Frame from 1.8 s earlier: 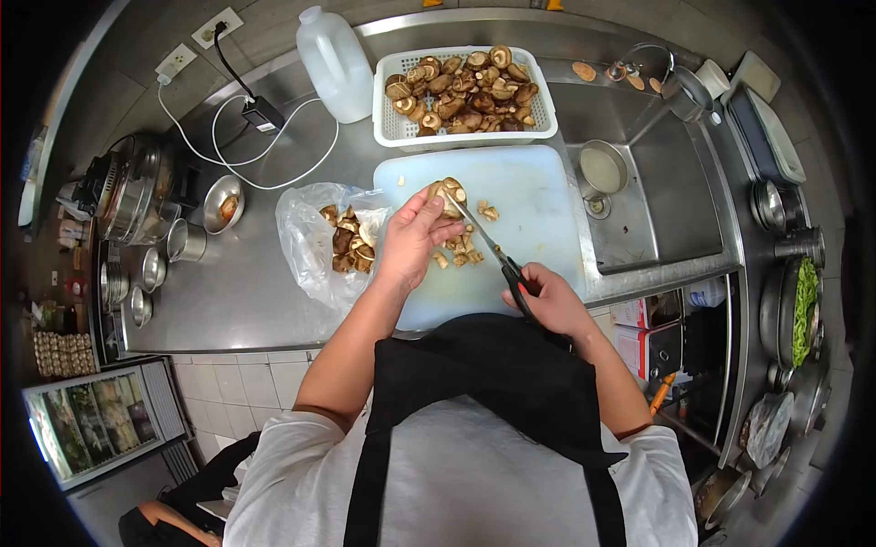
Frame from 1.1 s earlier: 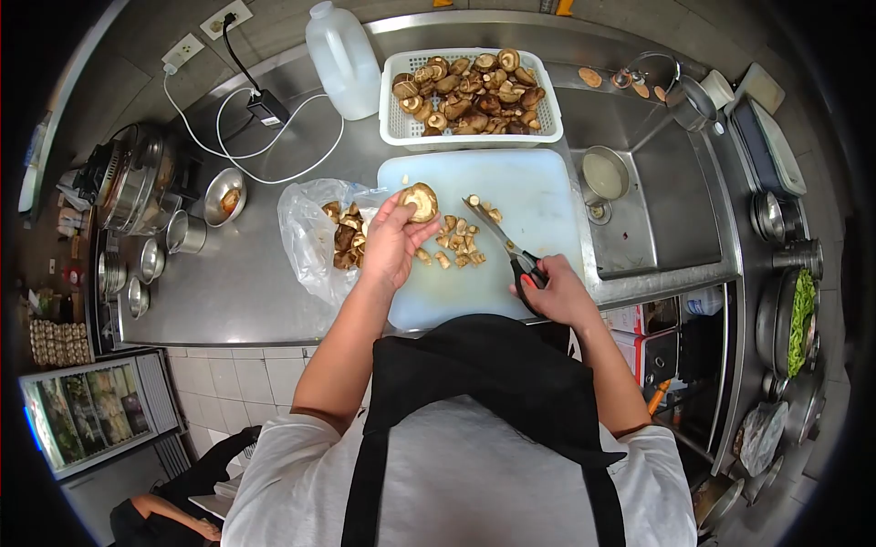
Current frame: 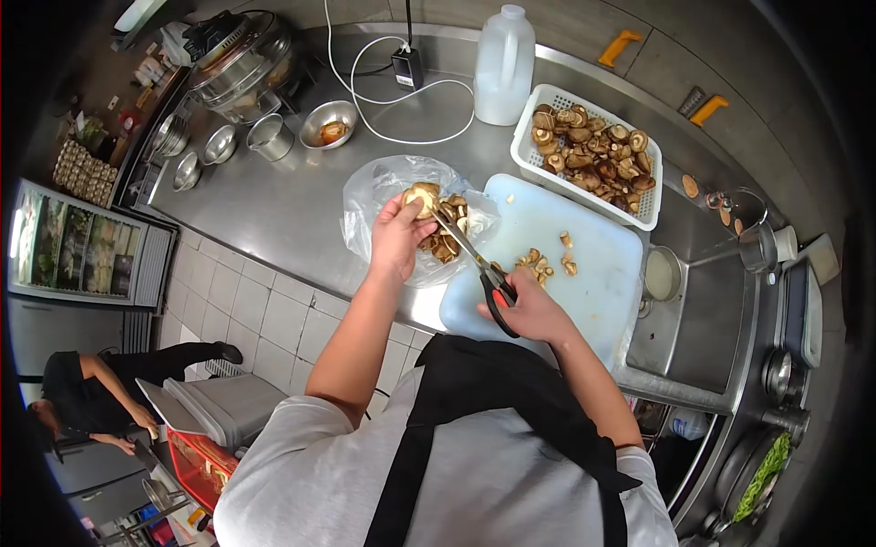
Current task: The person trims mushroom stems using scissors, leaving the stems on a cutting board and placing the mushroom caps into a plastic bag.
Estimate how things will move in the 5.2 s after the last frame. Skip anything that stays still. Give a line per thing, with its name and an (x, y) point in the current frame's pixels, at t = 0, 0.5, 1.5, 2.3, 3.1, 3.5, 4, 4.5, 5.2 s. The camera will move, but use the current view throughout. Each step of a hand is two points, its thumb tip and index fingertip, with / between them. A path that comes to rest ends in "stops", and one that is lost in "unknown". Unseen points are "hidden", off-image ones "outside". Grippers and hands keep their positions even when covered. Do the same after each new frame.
black and red kitchen scissors: (480, 263) (478, 263) (476, 269) (474, 274) (624, 329) (635, 378) (601, 321) (587, 307) (582, 305)
shiitake mushroom: (422, 200) (438, 218) (429, 212) (411, 219) hidden hidden hidden hidden hidden
shiitake mushroom: hidden hidden hidden hidden hidden (579, 158) (586, 186) (552, 226) (552, 230)
left hand: (418, 199)/(416, 194) (433, 217)/(428, 211) (424, 216)/(419, 206) (410, 215)/(408, 210) (481, 169)/(475, 163) (585, 166)/(585, 151) (573, 201)/(578, 177) (550, 243)/(553, 208) (542, 230)/(532, 208)
right hand: (481, 307)/(505, 300) (475, 300)/(494, 303) (475, 312)/(496, 306) (475, 311)/(496, 312) (594, 355)/(608, 358) (605, 374)/(624, 371) (579, 351)/(593, 356) (588, 350)/(614, 337) (582, 351)/(608, 345)

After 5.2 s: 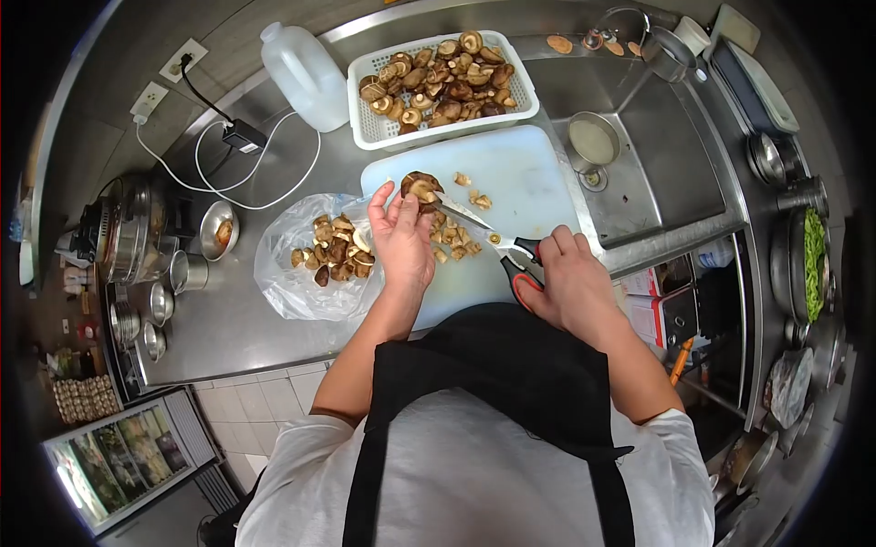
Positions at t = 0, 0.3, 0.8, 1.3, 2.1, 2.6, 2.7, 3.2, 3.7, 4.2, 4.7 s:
black and red kitchen scissors: (495, 239) (493, 236) (493, 228) (495, 229) (503, 223) (509, 217) (512, 216) (519, 228) (491, 235) (493, 249) (519, 240)
shiitake mushroom: (422, 190) (417, 192) (426, 194) (422, 190) (424, 194) (427, 199) (425, 200) (408, 190) (429, 189) (428, 193) (436, 215)
left hand: (411, 198)/(392, 185) (402, 194)/(389, 182) (409, 190)/(409, 181) (406, 185)/(404, 181) (406, 183)/(416, 177) (416, 182)/(424, 178) (418, 183)/(427, 180) (400, 178)/(407, 174) (413, 189)/(413, 180) (411, 195)/(408, 181) (424, 213)/(423, 202)
right hand: (525, 283)/(550, 259) (525, 277)/(547, 253) (533, 268)/(548, 246) (529, 272)/(547, 245) (537, 261)/(554, 237) (555, 247)/(564, 225) (558, 247)/(566, 225) (549, 267)/(568, 238) (509, 281)/(535, 252) (502, 278)/(511, 282) (521, 280)/(528, 278)

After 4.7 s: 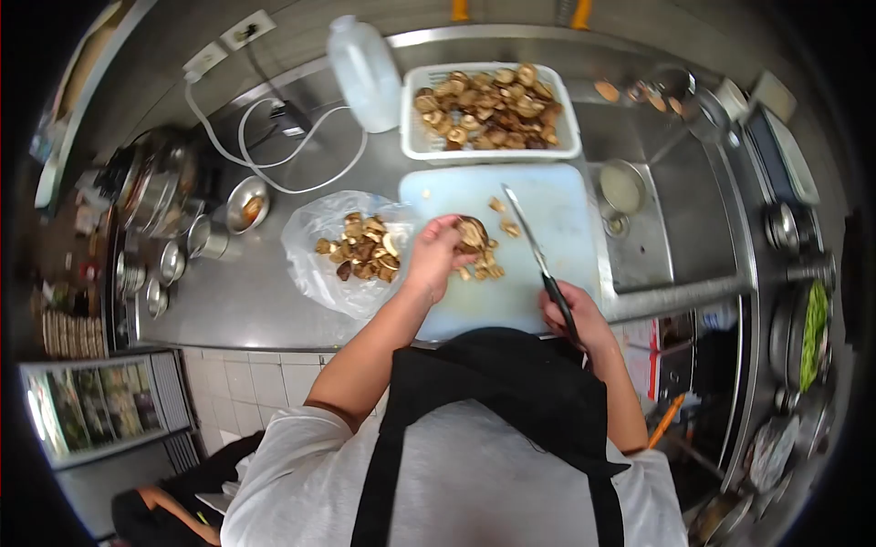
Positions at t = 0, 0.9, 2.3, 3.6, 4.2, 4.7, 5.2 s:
black and red kitchen scissors: (543, 271) (416, 270) (407, 271) (394, 286) (555, 264) (562, 272) (559, 270)
shiitake mushroom: (469, 234) (342, 245) (330, 255) (351, 261) hidden hidden hidden
left hand: (459, 230)/(460, 219) (338, 239)/(334, 240) (331, 250)/(328, 247) (347, 257)/(341, 257) (376, 189)/(371, 179) (446, 147)/(440, 141) (442, 127)/(441, 122)
right hand: (539, 309)/(546, 308) (435, 320)/(456, 298) (419, 305)/(436, 301) (404, 319)/(426, 319) (545, 311)/(559, 303) (552, 315)/(562, 306) (553, 314)/(563, 306)

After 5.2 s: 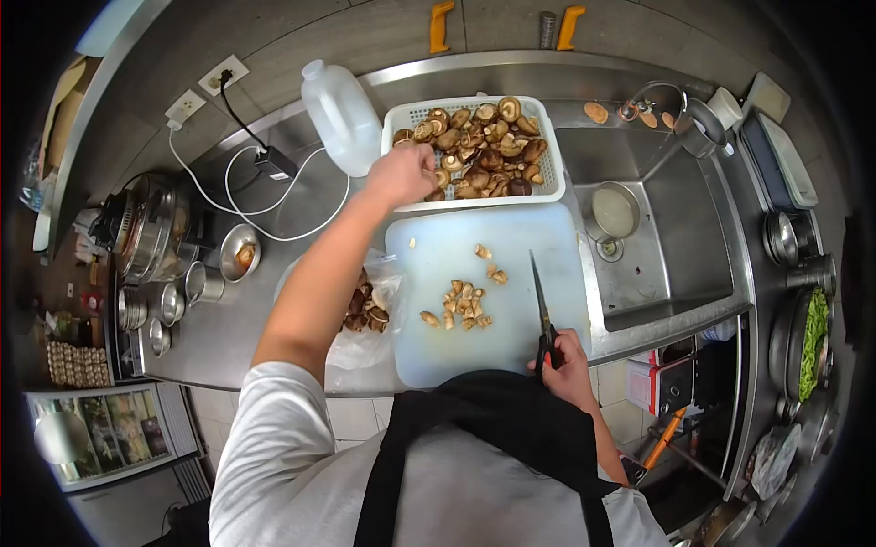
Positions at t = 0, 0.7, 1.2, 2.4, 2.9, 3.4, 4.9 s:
black and red kitchen scissors: (545, 319) (579, 351) (563, 330) (515, 322) (523, 326) (518, 327) (504, 333)
shiitake mushroom: hidden hidden (422, 124) (436, 267) (443, 271) (448, 276) (451, 279)
left hand: (421, 180)/(419, 174) (470, 236)/(464, 217) (432, 138)/(423, 119) (429, 269)/(427, 257) (432, 267)/(433, 266) (434, 272)/(434, 270) (442, 280)/(435, 283)
right hand: (538, 362)/(548, 355) (551, 367)/(566, 358) (551, 362)/(565, 359) (542, 362)/(561, 340) (545, 369)/(565, 345) (546, 370)/(565, 346) (505, 372)/(533, 361)

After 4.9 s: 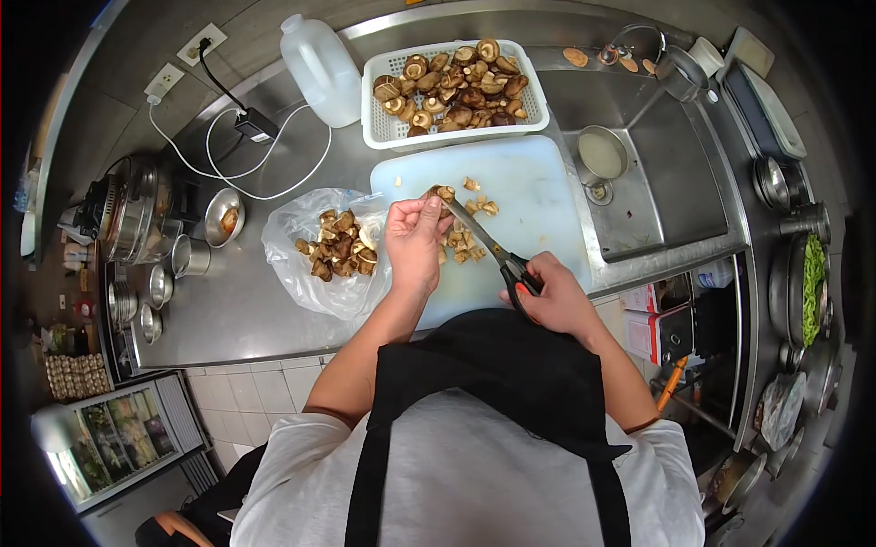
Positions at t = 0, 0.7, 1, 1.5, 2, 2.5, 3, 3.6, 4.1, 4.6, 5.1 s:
black and red kitchen scissors: (500, 254) (504, 260) (506, 251) (519, 241) (431, 261) (384, 273) (384, 277) (509, 228) (578, 244) (577, 264) (537, 240)
shiitake mushroom: (439, 200) (440, 205) (432, 212) (400, 210) (352, 226) (328, 256) (324, 262) hidden hidden hidden hidden
left hand: (430, 200)/(424, 205) (432, 209)/(419, 204) (427, 209)/(412, 199) (397, 209)/(387, 195) (349, 231)/(342, 227) (326, 256)/(321, 256) (323, 262)/(322, 260) (327, 249)/(322, 239) (387, 125)/(380, 123) (424, 118)/(421, 104) (417, 110)/(431, 109)
right hand: (504, 296)/(533, 284) (526, 276)/(521, 299) (532, 271)/(524, 296) (530, 284)/(558, 256) (454, 305)/(473, 277) (398, 308)/(420, 294) (403, 307)/(427, 301) (513, 270)/(537, 273) (566, 274)/(576, 268) (567, 295)/(583, 295) (538, 281)/(556, 274)

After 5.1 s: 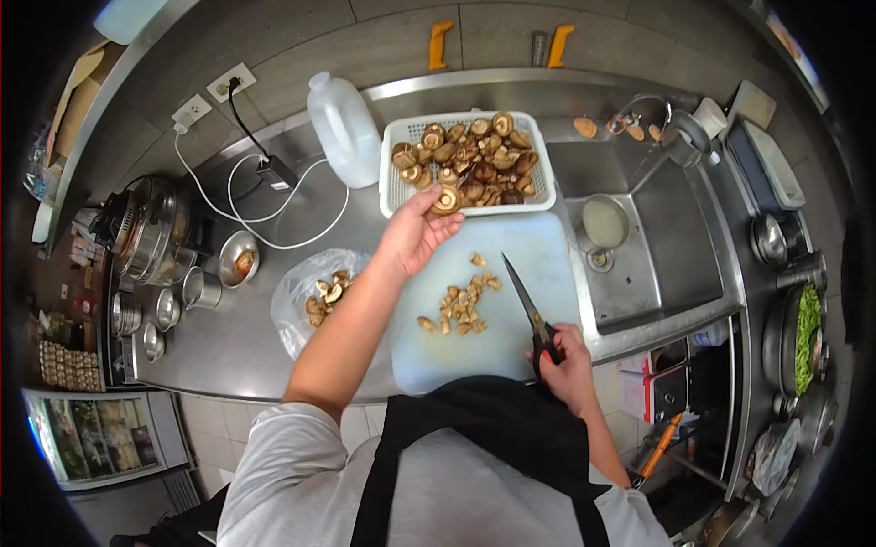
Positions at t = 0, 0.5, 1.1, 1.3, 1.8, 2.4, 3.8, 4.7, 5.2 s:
black and red kitchen scissors: (535, 319) (518, 313) (516, 315) (517, 312) (515, 316) (517, 314) (475, 343) (516, 319) (460, 340)
shiitake mushroom: (445, 200) (451, 256) (451, 262) (451, 265) (453, 264) (449, 278) (417, 291) (414, 290) (387, 289)
left hand: (433, 192)/(446, 191) (441, 248)/(453, 241) (443, 251)/(460, 251) (443, 253)/(461, 254) (445, 251)/(459, 255) (449, 261)/(464, 265) (405, 302)/(410, 281) (410, 296)/(410, 276) (379, 300)/(368, 295)
right hand: (533, 356)/(550, 351) (540, 352)/(561, 328) (542, 358)/(561, 335) (543, 356)/(560, 334) (537, 356)/(557, 336) (548, 354)/(562, 334) (481, 360)/(494, 367) (526, 356)/(551, 332) (470, 377)/(480, 358)

